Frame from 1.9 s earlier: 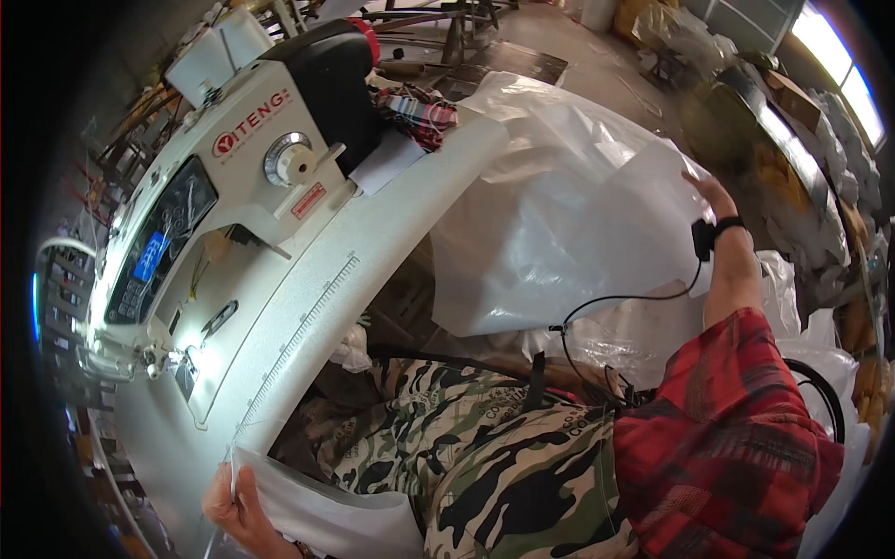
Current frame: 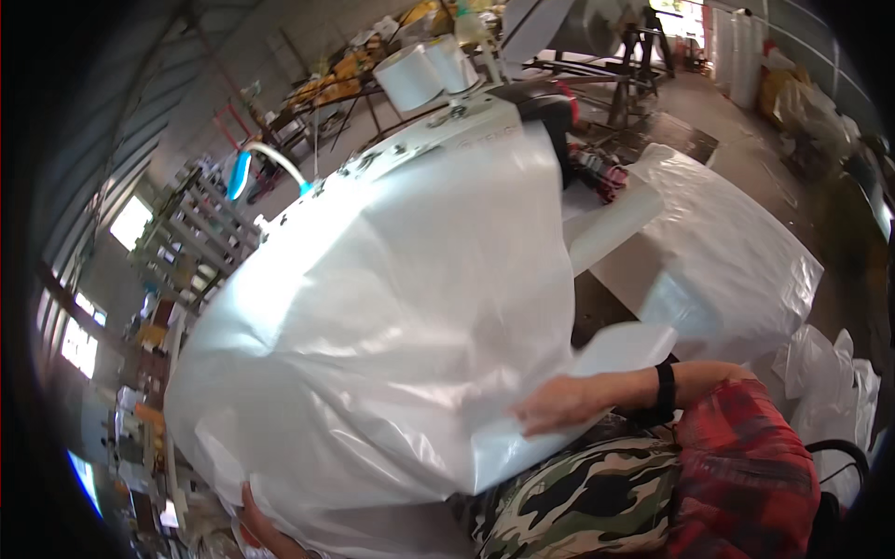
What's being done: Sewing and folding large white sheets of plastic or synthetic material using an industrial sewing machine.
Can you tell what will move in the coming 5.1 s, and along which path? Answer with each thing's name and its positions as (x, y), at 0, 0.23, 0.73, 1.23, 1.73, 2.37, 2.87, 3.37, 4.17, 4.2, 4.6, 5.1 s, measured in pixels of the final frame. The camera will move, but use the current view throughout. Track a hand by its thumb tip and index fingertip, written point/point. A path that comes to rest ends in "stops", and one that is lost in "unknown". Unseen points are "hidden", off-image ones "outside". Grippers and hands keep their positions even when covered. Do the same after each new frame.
glossy white plastic sheet: (392, 321) (365, 387) (331, 416) (324, 462) (300, 447) (309, 445) (312, 436) (308, 464) (309, 465) (310, 464) (309, 464) (285, 474)
white woven synthetic sheet: (385, 532) (381, 556) outside outside outside outside (354, 558) outside outside outside outside (372, 523)
left hand: (246, 489)/(244, 482) (227, 486)/(233, 486) outside (371, 557)/(369, 533) (371, 360)/(370, 368) (372, 361)/(371, 369) (384, 375)/(381, 380) (373, 396)/(368, 391) (389, 394)/(386, 388) (390, 393)/(386, 388) (391, 392)/(387, 389) (368, 435)/(358, 438)
right hand: (522, 429)/(506, 407) (461, 438)/(429, 416) (398, 408)/(360, 373) (361, 433)/(324, 408) (411, 361)/(400, 353) (382, 330)/(382, 321) (403, 329)/(411, 321) (412, 371)/(410, 368) (402, 392)/(398, 393) (403, 391)/(399, 392) (400, 391)/(396, 390) (389, 391)/(382, 388)

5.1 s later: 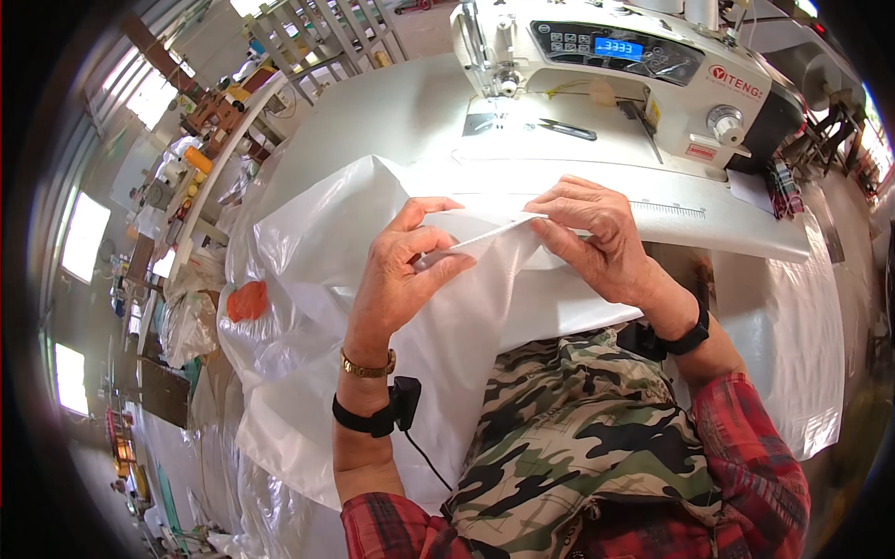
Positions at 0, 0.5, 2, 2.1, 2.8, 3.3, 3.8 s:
glossy white plastic sheet: (336, 259) (280, 293) (620, 273) (576, 260) (556, 266) (523, 264) (546, 265)
white woven synthetic sheet: (406, 366) (378, 392) (440, 350) (427, 351) (429, 343) (424, 373) (437, 350)
left hand: (464, 261)/(449, 259) (425, 249)/(404, 256) (420, 170)/(401, 182) (417, 164)/(393, 179) (371, 143)/(352, 169) (356, 136)/(341, 173) (362, 143)/(344, 177)
right hand: (537, 227)/(528, 219) (569, 230)/(561, 219) (503, 280)/(490, 251) (485, 300)/(469, 281) (448, 248)/(433, 280) (453, 338)/(446, 318) (443, 258)/(433, 264)

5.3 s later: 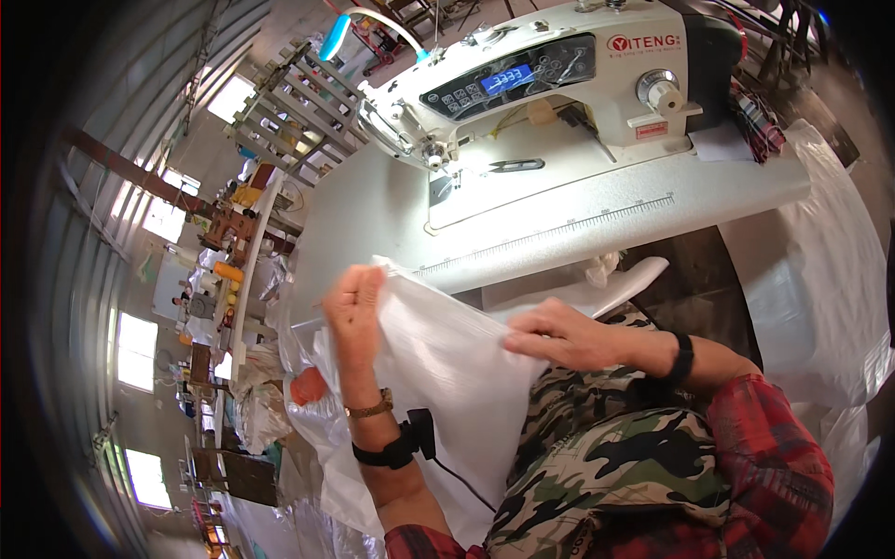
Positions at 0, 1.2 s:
glossy white plastic sheet: (538, 298) (368, 350)
white woven synthetic sheet: (441, 398) (480, 395)
left hand: (380, 265)/(381, 284) (474, 259)/(470, 287)
right hand: (508, 339)/(527, 340) (510, 298)/(490, 254)

